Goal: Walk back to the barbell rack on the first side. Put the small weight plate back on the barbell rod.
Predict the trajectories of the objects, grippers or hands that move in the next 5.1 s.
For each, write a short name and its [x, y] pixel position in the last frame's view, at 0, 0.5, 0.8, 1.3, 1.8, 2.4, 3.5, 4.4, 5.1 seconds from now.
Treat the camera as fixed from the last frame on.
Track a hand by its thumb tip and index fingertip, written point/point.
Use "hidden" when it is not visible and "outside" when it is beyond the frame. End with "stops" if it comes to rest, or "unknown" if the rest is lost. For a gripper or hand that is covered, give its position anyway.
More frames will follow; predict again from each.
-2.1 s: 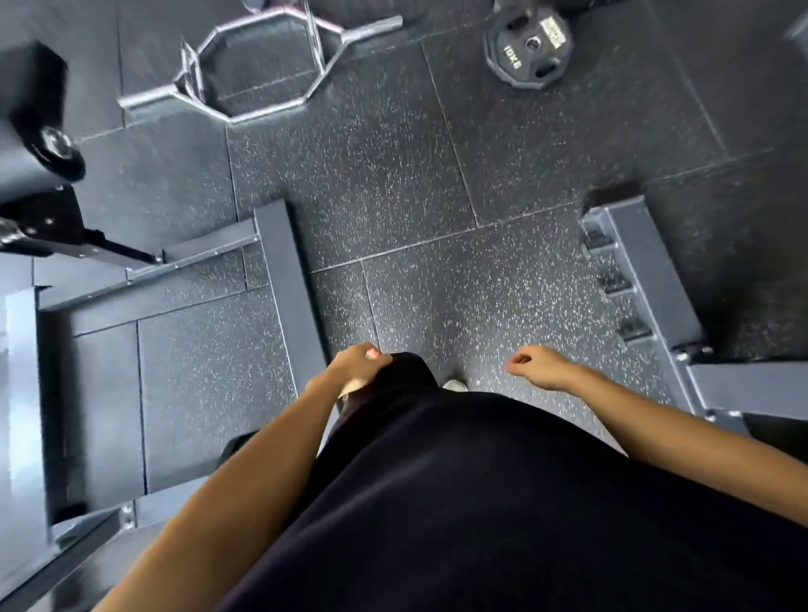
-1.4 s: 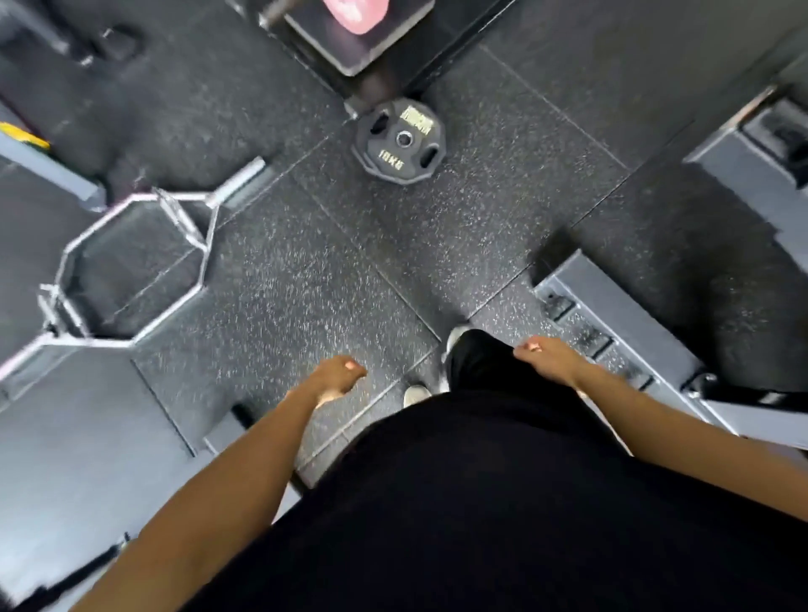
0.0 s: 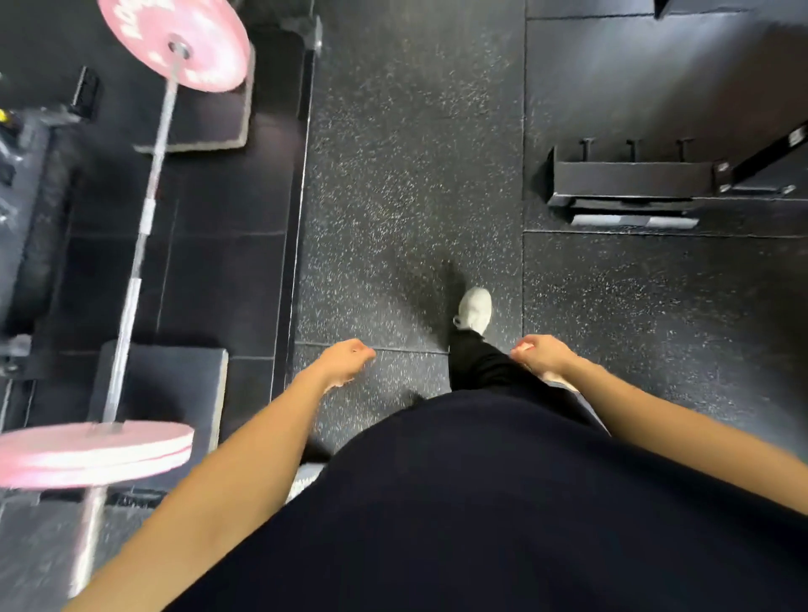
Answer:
left hand: [372, 353]/[367, 360] [422, 144]/[419, 154] [430, 63]/[426, 78] outside outside outside outside outside outside
right hand: [511, 354]/[513, 352] [548, 157]/[552, 166] [541, 72]/[547, 86] outside outside outside outside outside outside

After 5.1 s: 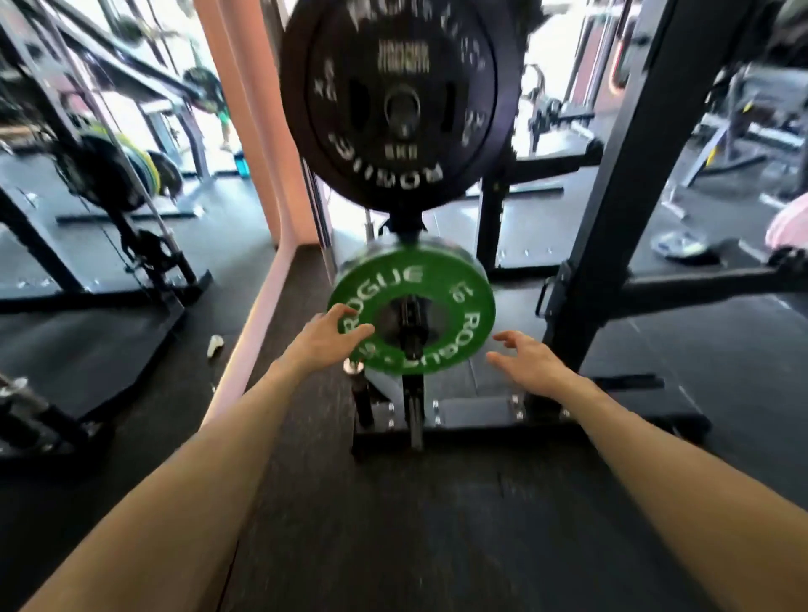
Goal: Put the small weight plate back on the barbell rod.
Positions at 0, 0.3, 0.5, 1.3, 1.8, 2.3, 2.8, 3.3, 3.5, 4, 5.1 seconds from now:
left hand: [373, 314]/[355, 307] [349, 114]/[328, 110] outside outside outside outside outside outside outside outside outside
right hand: [485, 345]/[494, 328] [494, 145]/[503, 121] outside outside outside outside outside outside outside outside outside

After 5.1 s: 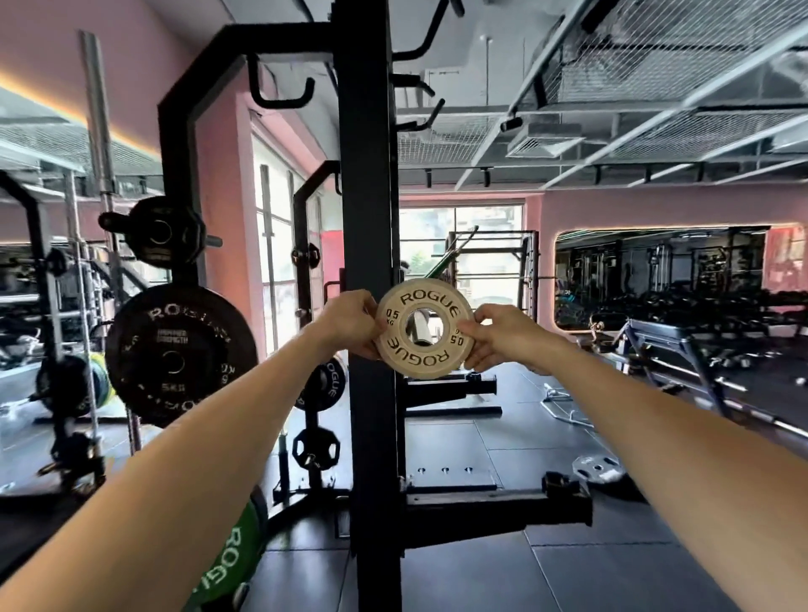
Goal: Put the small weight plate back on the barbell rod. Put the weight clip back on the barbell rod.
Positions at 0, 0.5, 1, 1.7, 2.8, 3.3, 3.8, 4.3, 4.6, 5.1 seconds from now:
small white Rogue 0.5 kg weight plate: [424, 328] [425, 351] [420, 347] [416, 322] stops
black barbell collar clip: [559, 485] [559, 485] [559, 485] [559, 485] [559, 485] [559, 485] [559, 485] [559, 485] [555, 480] [566, 465]
left hand: [384, 330]/[380, 318] [386, 351]/[385, 344] [386, 346]/[388, 341] [391, 324]/[392, 321] [408, 330]/[393, 331] [470, 381]/[454, 378] [537, 393]/[523, 387] [555, 456]/[548, 450] [562, 496]/[557, 488] [560, 462]/[560, 463]
right hand: [456, 324]/[468, 332] [451, 348]/[459, 354] [444, 343]/[451, 349] [433, 321]/[437, 324] [438, 329]/[447, 325] [506, 380]/[516, 368] [575, 403]/[583, 391] [582, 458]/[585, 452] [579, 488]/[576, 478] [582, 463]/[578, 451]

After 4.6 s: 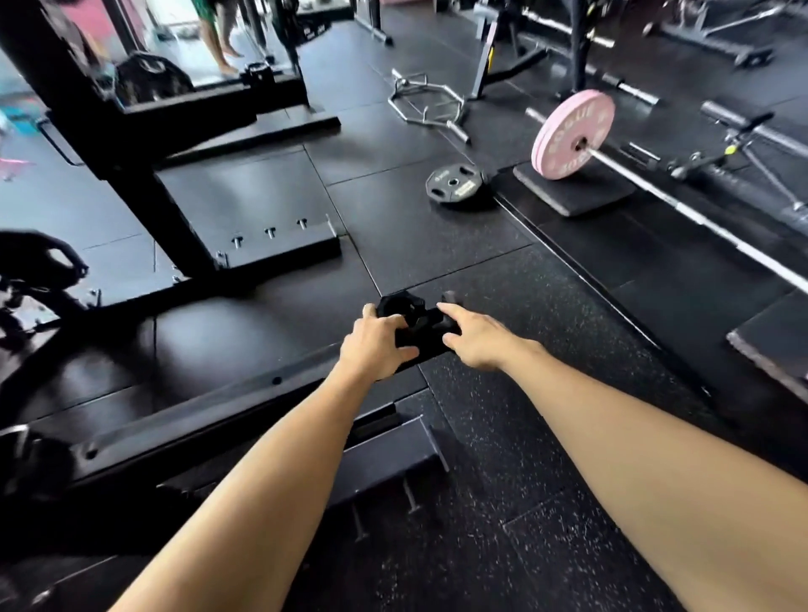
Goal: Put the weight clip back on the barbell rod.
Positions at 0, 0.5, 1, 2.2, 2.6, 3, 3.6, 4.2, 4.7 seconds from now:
black barbell collar clip: [401, 314] [423, 301] [507, 436] hidden hidden hidden hidden hidden hidden
left hand: [414, 352]/[405, 327] [408, 307]/[409, 306] unknown
right hand: [447, 334]/[442, 302] [459, 302]/[450, 265] unknown

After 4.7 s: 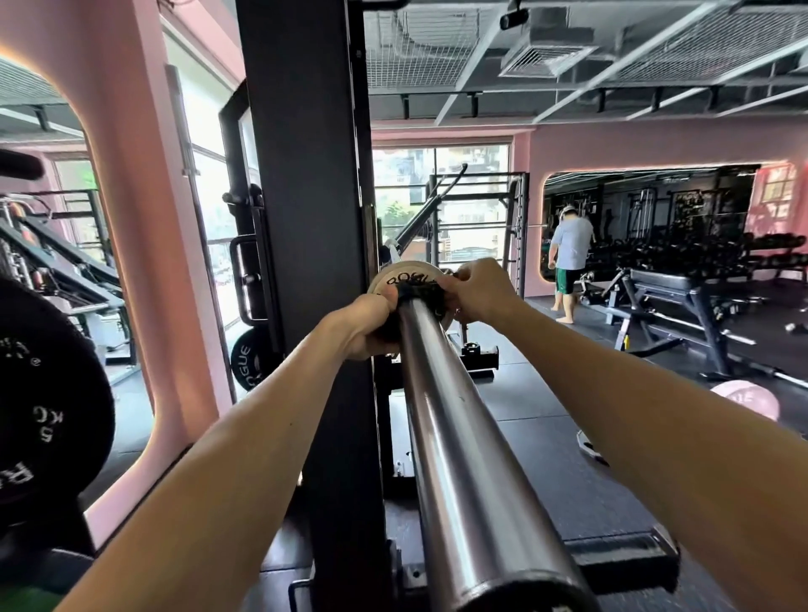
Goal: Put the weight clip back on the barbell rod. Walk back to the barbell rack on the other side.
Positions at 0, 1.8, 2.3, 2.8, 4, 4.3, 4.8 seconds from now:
left hand: [398, 289]/[406, 312] [398, 375]/[392, 382] outside unknown
right hand: [434, 282]/[443, 292] [464, 376]/[466, 394] outside unknown

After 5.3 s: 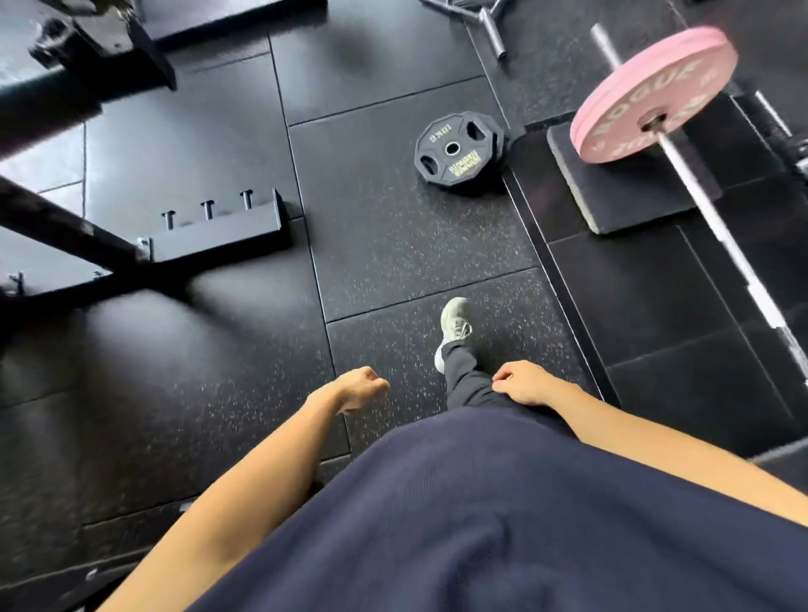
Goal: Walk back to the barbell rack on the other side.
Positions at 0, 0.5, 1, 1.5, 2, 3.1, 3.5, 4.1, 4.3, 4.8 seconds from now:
left hand: [386, 382]/[379, 389] [356, 205]/[350, 220] [300, 72]/[296, 90] outside outside outside outside outside outside outside
right hand: [494, 387]/[491, 387] [460, 176]/[461, 182] [404, 53]/[408, 60] outside outside outside outside outside outside outside

